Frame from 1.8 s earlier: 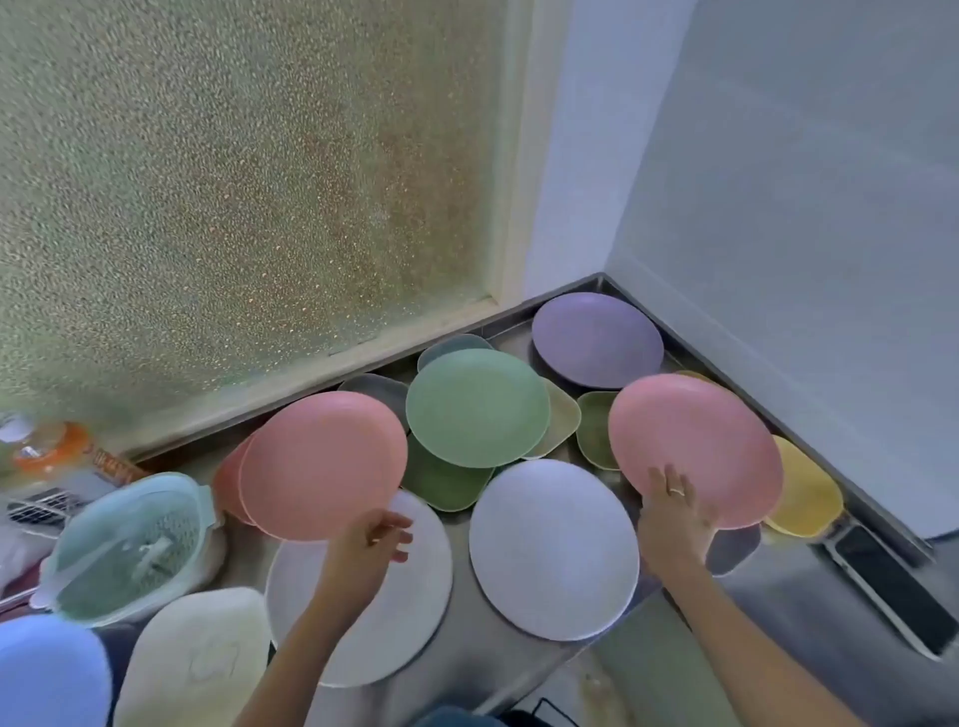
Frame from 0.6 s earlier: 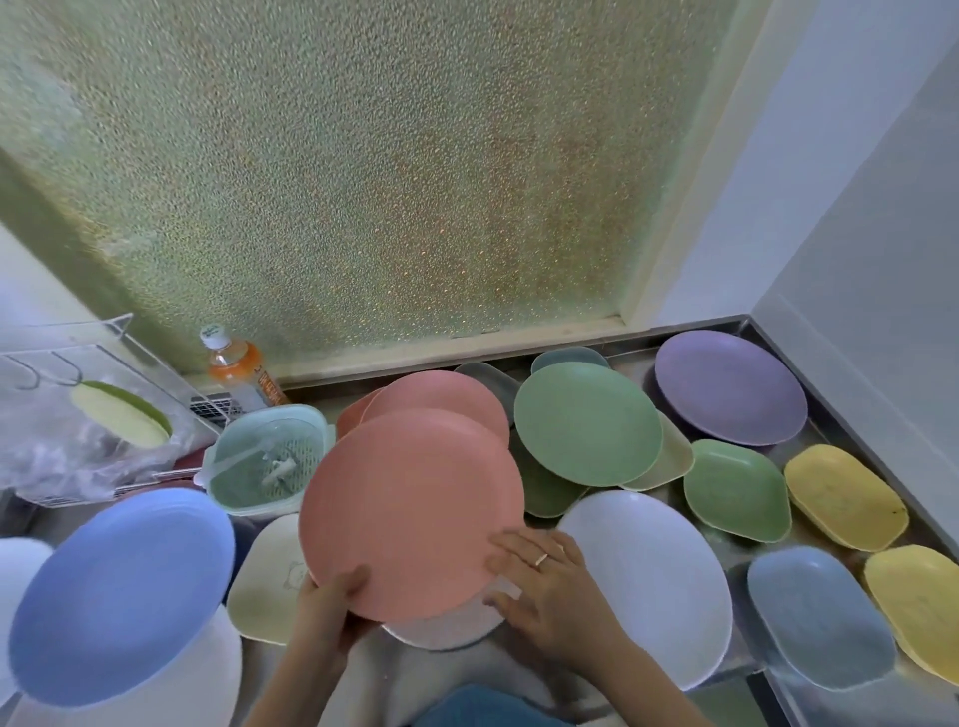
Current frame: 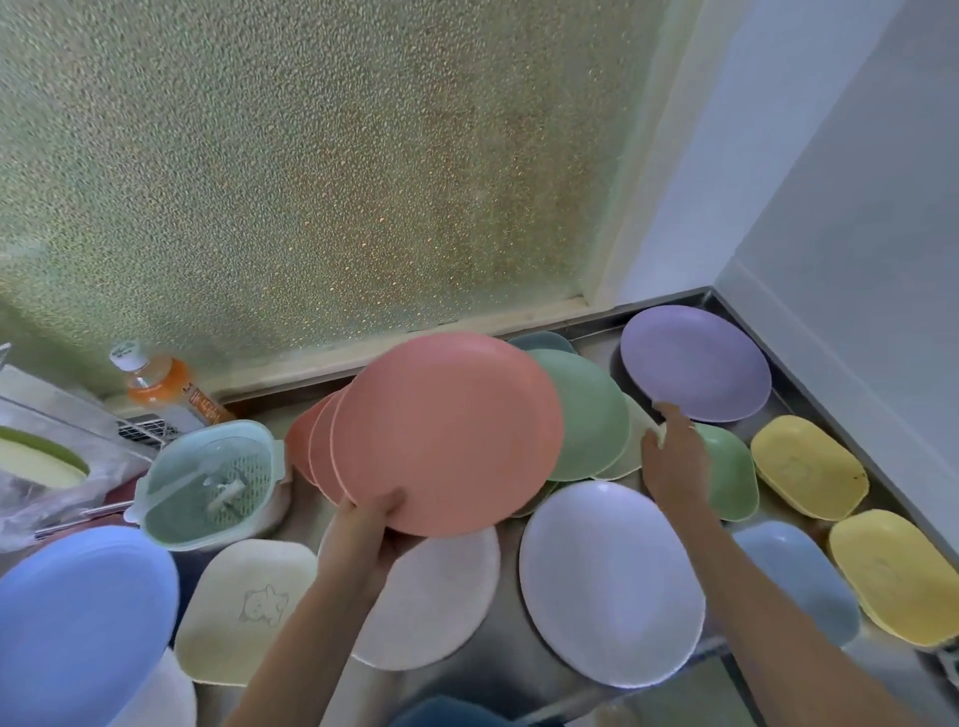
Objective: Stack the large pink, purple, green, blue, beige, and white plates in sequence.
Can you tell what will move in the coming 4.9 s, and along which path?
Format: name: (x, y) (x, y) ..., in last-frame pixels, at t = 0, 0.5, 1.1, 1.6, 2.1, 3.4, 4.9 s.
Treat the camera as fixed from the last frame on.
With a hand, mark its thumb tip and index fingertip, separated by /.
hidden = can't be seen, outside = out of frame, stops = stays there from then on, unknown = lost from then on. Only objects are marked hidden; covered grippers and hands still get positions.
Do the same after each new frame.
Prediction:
large pink plate: (447, 433) (467, 413) (475, 409) (364, 468) (328, 529) hidden (282, 555)
purple plate: (695, 363) (696, 357) (672, 338) (538, 371) (341, 468) (360, 553) (418, 502)
left hand: (404, 493)/(387, 463) (426, 454)/(412, 432) (427, 456)/(418, 435) (307, 530)/(311, 506) (243, 537)/(271, 528) (285, 585)/(286, 556) (166, 557)/(207, 543)
right hand: (652, 437)/(655, 408) (668, 407)/(653, 392) (667, 405)/(647, 380) (579, 476)/(535, 446) (412, 545)/(389, 555) (463, 490)/(451, 480) (514, 444)/(507, 466)

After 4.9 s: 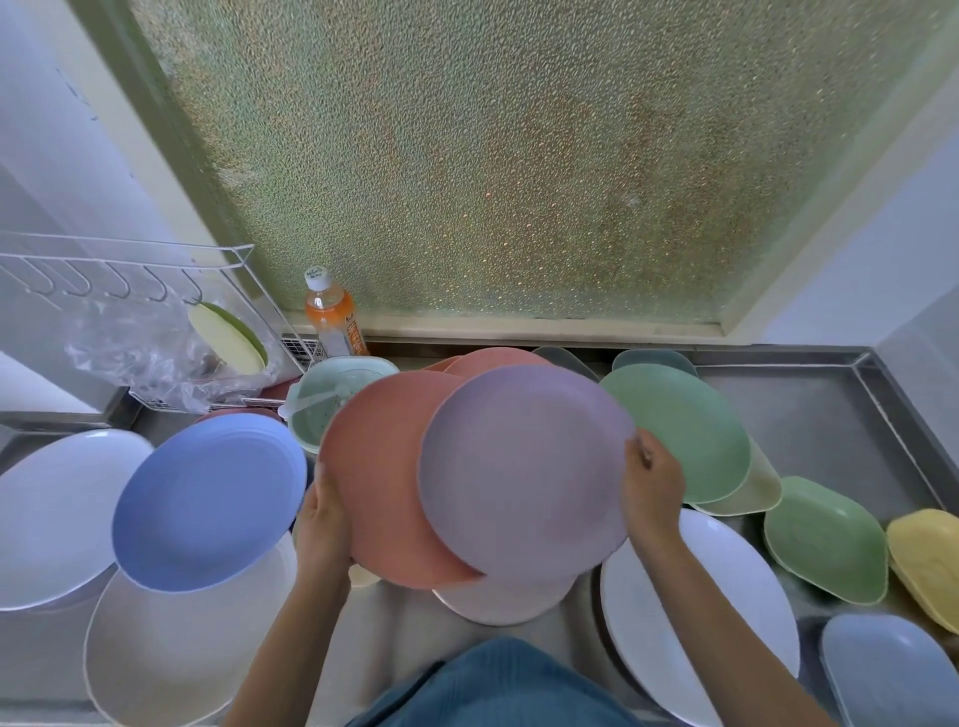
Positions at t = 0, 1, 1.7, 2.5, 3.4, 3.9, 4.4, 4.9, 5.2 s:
large pink plate: (405, 480) (466, 448) (493, 471) (476, 471) (458, 475) (457, 484) (453, 483) (411, 500) (400, 511)
purple plate: (529, 472) (565, 471) hidden hidden hidden hidden hidden hidden hidden
round green plate: (677, 432) (677, 432) (677, 432) (675, 426) (580, 380) (468, 486) (455, 489) (406, 493) (387, 504)
medium round pink plate: (499, 364) (499, 364) (499, 364) (499, 364) (499, 364) (499, 364) (499, 364) (499, 364) (502, 407)
left hand: (323, 449)/(347, 450) (383, 449)/(377, 427) (410, 438)/(422, 433) (408, 481)/(403, 466) (374, 451)/(381, 458) (359, 461)/(400, 458) (367, 467)/(395, 455) (334, 507)/(340, 484) (307, 507)/(334, 492)
right hand: (634, 446)/(621, 465) (631, 445)/(611, 444) (580, 479)/(578, 437) (665, 451)/(661, 449) (585, 478)/(567, 460) (487, 579)/(479, 572) (539, 503)/(551, 420) (557, 457)/(552, 428) (524, 480)/(504, 472)

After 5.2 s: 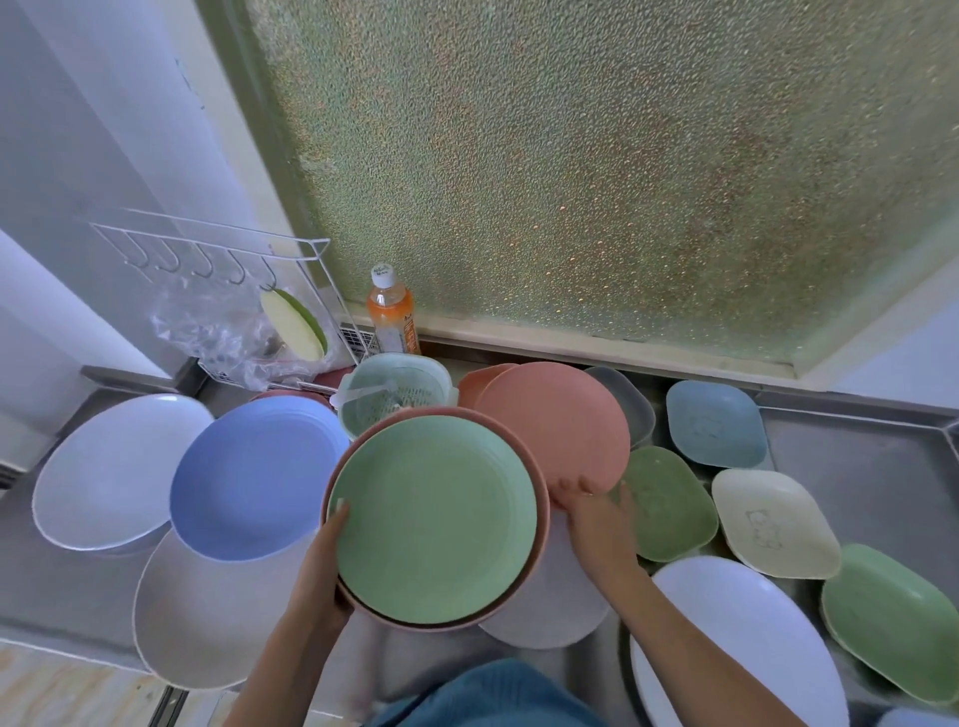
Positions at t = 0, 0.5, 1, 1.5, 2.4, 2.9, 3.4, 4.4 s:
large pink plate: (436, 517) (423, 505) (443, 515) (434, 536) (395, 665) (281, 691) (173, 683) (153, 608)
medium round pink plate: (553, 429) (586, 407) (432, 525) (417, 555) (375, 698) (241, 712) (100, 699) hidden
round blue plate: (258, 477) (258, 477) (258, 477) (258, 477) (258, 477) (258, 477) (257, 475) (103, 613)
left hand: (348, 500)/(375, 489) (309, 488)/(349, 465) (329, 484)/(369, 472) (303, 509)/(358, 497) (278, 638)/(300, 626) outside/(168, 711) outside (8, 672)/(41, 667)
right hand: (562, 503)/(542, 491) (603, 472)/(590, 462) (510, 580)/(481, 580) (510, 507)/(542, 448) (487, 595)/(486, 586) (370, 529)/(359, 521) (329, 534)/(312, 531) (198, 656)/(195, 653)

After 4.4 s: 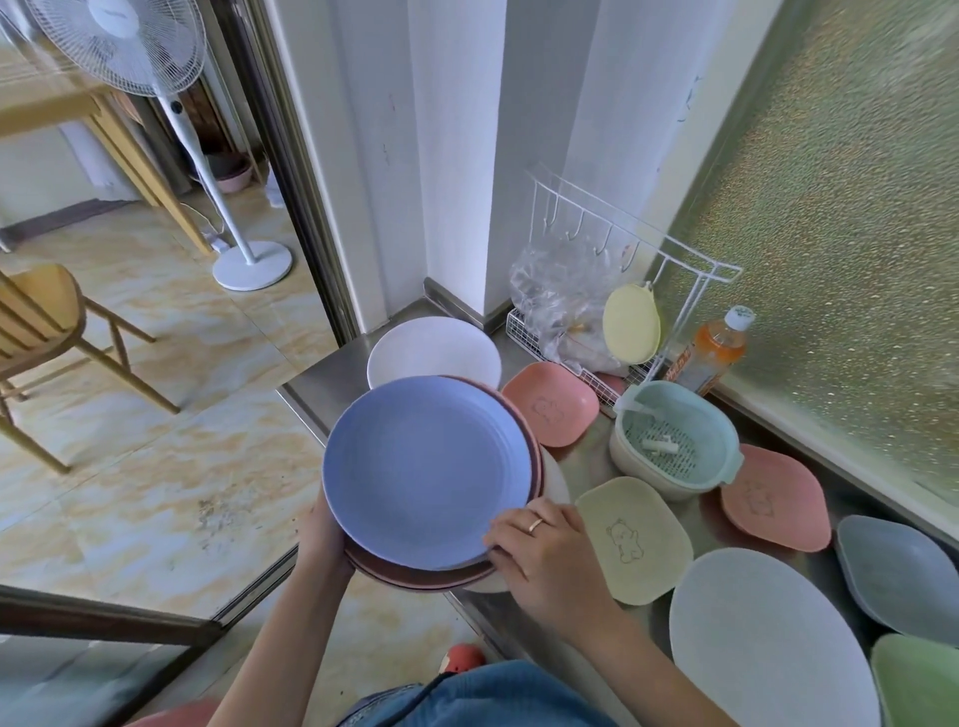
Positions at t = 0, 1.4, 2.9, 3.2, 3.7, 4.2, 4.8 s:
large pink plate: (437, 487) (475, 473) (371, 453) (415, 459) (494, 501) (500, 541) (470, 567)
round blue plate: (427, 472) (484, 453) (380, 434) (414, 445) hidden hidden hidden
round beige plate: (542, 502) (542, 502) (565, 434) (512, 418) (507, 483) (516, 525) (481, 552)
left hand: (351, 471)/(363, 481) (408, 414)/(432, 423) (289, 420)/(317, 428) (344, 420)/(373, 423) (437, 430)/(447, 447) (439, 445)/(454, 465) (418, 471)/(441, 481)
right hand: (491, 554)/(490, 549) (642, 582)/(646, 557) (624, 478)/(614, 473) (571, 481)/(561, 477) (523, 571)/(515, 560) (579, 553)/(614, 515) (531, 593)/(596, 547)

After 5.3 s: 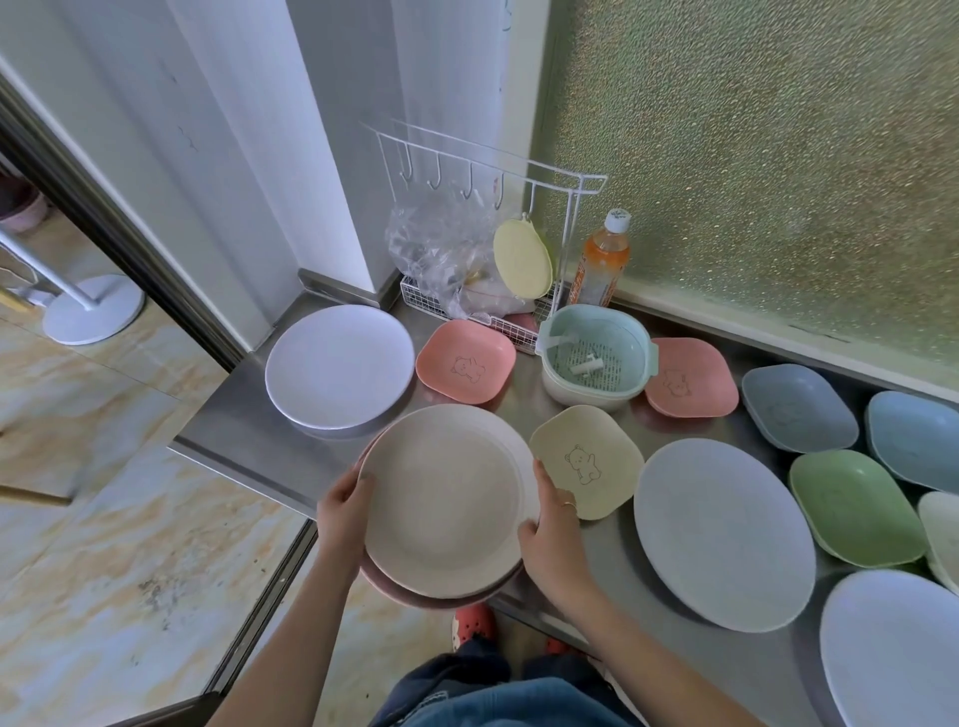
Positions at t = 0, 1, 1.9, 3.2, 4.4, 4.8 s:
white plate: (724, 534) (724, 534) (724, 534) (503, 486) (459, 508) (459, 508)
left hand: (375, 471)/(381, 451) (377, 458)/(365, 448) (714, 625)/(756, 580) (437, 474)/(413, 439) (324, 425)/(326, 433) (314, 421)/(313, 420)
right hand: (526, 519)/(536, 453) (526, 506)/(545, 449) (871, 721)/(878, 700) (591, 485)/(584, 462) (414, 401)/(400, 381) (389, 389)/(387, 377)

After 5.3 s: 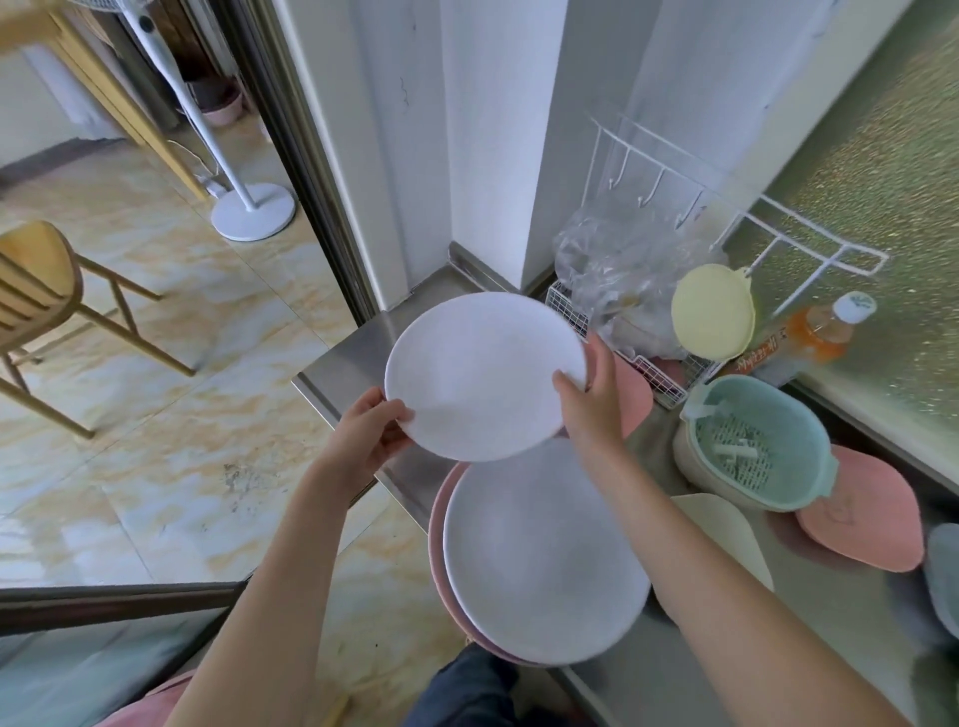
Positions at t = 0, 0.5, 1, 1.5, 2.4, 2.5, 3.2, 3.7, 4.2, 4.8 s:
large pink plate: (532, 556) (532, 556) (539, 553) (529, 547) outside outside outside (800, 699) stops
white plate: (485, 375) (540, 519) (541, 530) (533, 528) (856, 713) outside (835, 705) (822, 686) stops
left hand: (412, 418)/(415, 400) (459, 518)/(443, 551) (476, 540)/(439, 511) (501, 499)/(489, 467) (825, 674)/(759, 592) (869, 723)/(789, 633) (799, 672)/(753, 618) (757, 622)/(726, 568) (756, 616)/(734, 568) (767, 626)/(773, 574)
right hand: (556, 372)/(582, 332) (649, 511)/(655, 518) (641, 568)/(650, 593) (605, 564)/(617, 556) outside outside outside outside outside outside

